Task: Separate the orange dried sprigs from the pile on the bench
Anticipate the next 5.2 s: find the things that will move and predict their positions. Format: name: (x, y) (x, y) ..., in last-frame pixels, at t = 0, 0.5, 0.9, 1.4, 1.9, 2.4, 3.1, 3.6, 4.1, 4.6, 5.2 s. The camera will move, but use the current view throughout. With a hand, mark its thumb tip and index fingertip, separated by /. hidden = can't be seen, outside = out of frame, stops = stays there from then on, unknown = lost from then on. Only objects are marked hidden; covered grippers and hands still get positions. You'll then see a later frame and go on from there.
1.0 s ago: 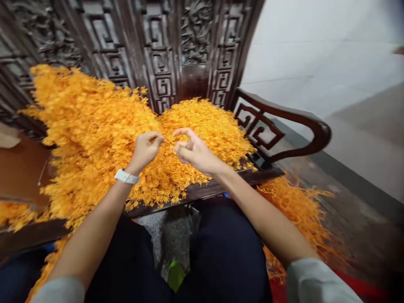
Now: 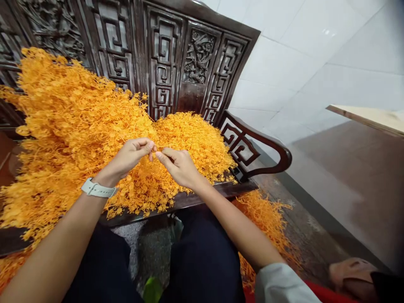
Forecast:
small orange dried sprig: (155, 150) (148, 148) (151, 146) (138, 141) (155, 154) (146, 144) hidden hidden hidden hidden hidden
long branching orange dried sprig: hidden hidden hidden hidden hidden hidden (159, 156) (191, 146) outside (199, 171) (146, 181)
left hand: (158, 143)/(154, 154) (153, 138)/(151, 148) (152, 134)/(151, 143) (150, 136)/(147, 145) (162, 146)/(157, 152) (152, 135)/(150, 143) (156, 146)/(149, 127) (148, 141)/(131, 120) (144, 140)/(139, 126) (203, 176)/(196, 166) (148, 183)/(134, 193)
right hand: (156, 153)/(167, 165) (140, 212)/(147, 217) (178, 139)/(168, 141) (142, 217)/(148, 224) (154, 166)/(162, 175) (175, 144)/(175, 142) (161, 153)/(166, 160) (199, 144)/(205, 154) outside (209, 148)/(215, 178) (246, 149)/(231, 168)

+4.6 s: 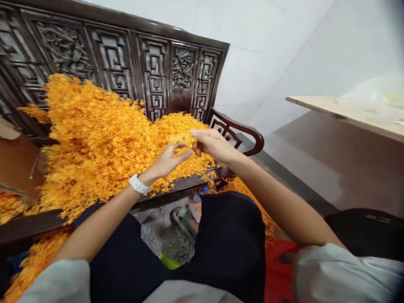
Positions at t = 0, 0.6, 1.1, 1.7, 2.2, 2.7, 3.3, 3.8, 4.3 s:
long branching orange dried sprig: (188, 146) (153, 168) (192, 156) (173, 161) (154, 153) (168, 161) (169, 157) (170, 155) hidden
left hand: (191, 150)/(187, 147) (154, 168)/(145, 177) (193, 159)/(188, 161) (167, 165)/(164, 172) (155, 158)/(154, 164) (171, 166)/(164, 176) unknown
right hand: (190, 129)/(197, 148) (210, 128)/(205, 140) (203, 152)/(204, 158) (196, 132)/(200, 138) (189, 139)/(185, 147) (172, 154)/(173, 157) (194, 139)/(186, 149) (172, 155)/(176, 155) (204, 162)/(196, 164)

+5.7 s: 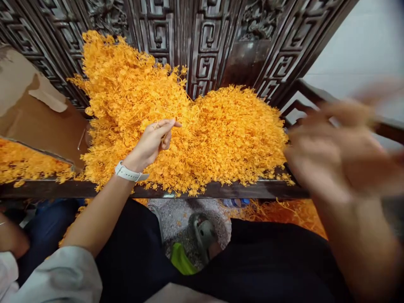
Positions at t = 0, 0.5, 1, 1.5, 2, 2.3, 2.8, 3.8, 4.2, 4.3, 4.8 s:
long branching orange dried sprig: (172, 128) (211, 152) (229, 150) (209, 136) (212, 143) (202, 154) (202, 169) (195, 144) (199, 144) (202, 146) (190, 145)
left hand: (176, 120)/(179, 126) (211, 136)/(223, 137) (225, 152)/(231, 145) (216, 140)/(212, 120) (219, 151)/(213, 152) (218, 149)/(215, 154) (214, 158)/(206, 172) (208, 145)/(199, 144) (210, 145)/(200, 147) (212, 145)/(202, 148) (202, 144)/(194, 148)
right hand: (339, 109)/(302, 122) (216, 162)/(221, 148) (243, 141)/(243, 142) (224, 153)/(225, 158) (246, 123)/(240, 138) (222, 140)/(224, 153) (297, 106)/(283, 121) (250, 231)/(261, 246) (259, 159)/(258, 165) (241, 167)/(245, 171) (268, 150)/(259, 157)

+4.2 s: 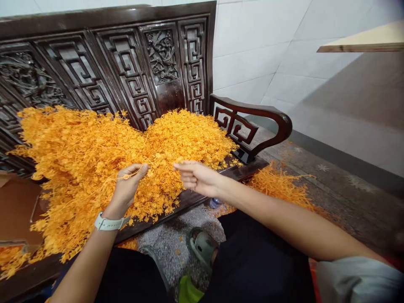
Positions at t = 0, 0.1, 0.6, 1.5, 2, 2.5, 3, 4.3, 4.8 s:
long branching orange dried sprig: (144, 168) (146, 169) (136, 172) (136, 180) (114, 170) (134, 179) (99, 167) (138, 177) (158, 190)
left hand: (151, 166)/(148, 170) (150, 166)/(149, 170) (143, 168)/(142, 173) (141, 170)/(142, 180) (109, 160)/(114, 171) (140, 171)/(139, 178) (100, 157)/(103, 168) (153, 174)/(153, 182) (166, 183)/(162, 191)
right hand: (172, 165)/(182, 168) (167, 175)/(177, 175) (171, 158)/(178, 162) (151, 199)/(168, 201) (171, 142)/(180, 163) (149, 201)/(162, 204) (140, 236)/(145, 237) (184, 125)/(173, 145) (180, 130)/(187, 143)

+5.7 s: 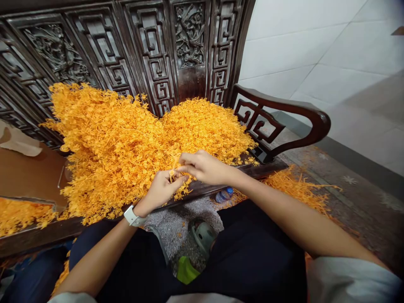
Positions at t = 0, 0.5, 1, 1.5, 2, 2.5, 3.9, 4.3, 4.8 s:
long branching orange dried sprig: (175, 175) (166, 168) (152, 160) (157, 162) (155, 162) (152, 159) (168, 166) (152, 152) (149, 155)
left hand: (187, 178)/(175, 186) (182, 175)/(168, 185) (165, 164)/(164, 170) (168, 161)/(163, 160) (159, 159)/(154, 158) (164, 154)/(160, 160) (180, 166)/(176, 169) (159, 155)/(152, 160) (155, 151)/(155, 150)
right hand: (179, 168)/(185, 170) (175, 168)/(181, 168) (200, 191)/(206, 186) (171, 160)/(176, 161) (160, 202)/(177, 198) (189, 133)/(184, 146) (177, 163)/(183, 161) (174, 188)/(170, 164) (199, 125)/(188, 140)

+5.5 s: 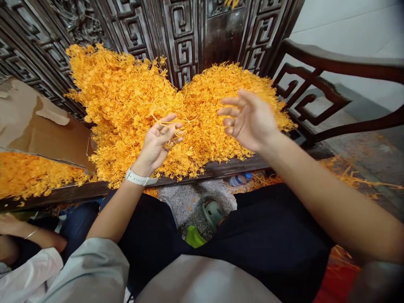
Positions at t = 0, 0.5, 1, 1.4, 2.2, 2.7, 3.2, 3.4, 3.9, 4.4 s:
long branching orange dried sprig: (169, 128) (180, 144) (172, 126) (181, 137) (165, 132) (142, 126) (156, 133) (152, 131) (155, 132) (139, 127)
left hand: (178, 130)/(176, 118) (190, 136)/(183, 131) (181, 125)/(175, 123) (182, 126)/(175, 126) (163, 115)/(161, 120) (139, 111)/(137, 115) (154, 122)/(151, 119) (150, 122)/(145, 120) (152, 120)/(151, 120) (139, 115)/(136, 117)
right hand: (238, 84)/(226, 105) (183, 182)/(198, 188) (214, 113)/(214, 117) (187, 156)/(201, 161) (182, 147)/(189, 152) (198, 271)/(212, 263) (176, 158)/(180, 156) (171, 208)/(186, 213) (188, 141)/(188, 136) (201, 301)/(212, 277)

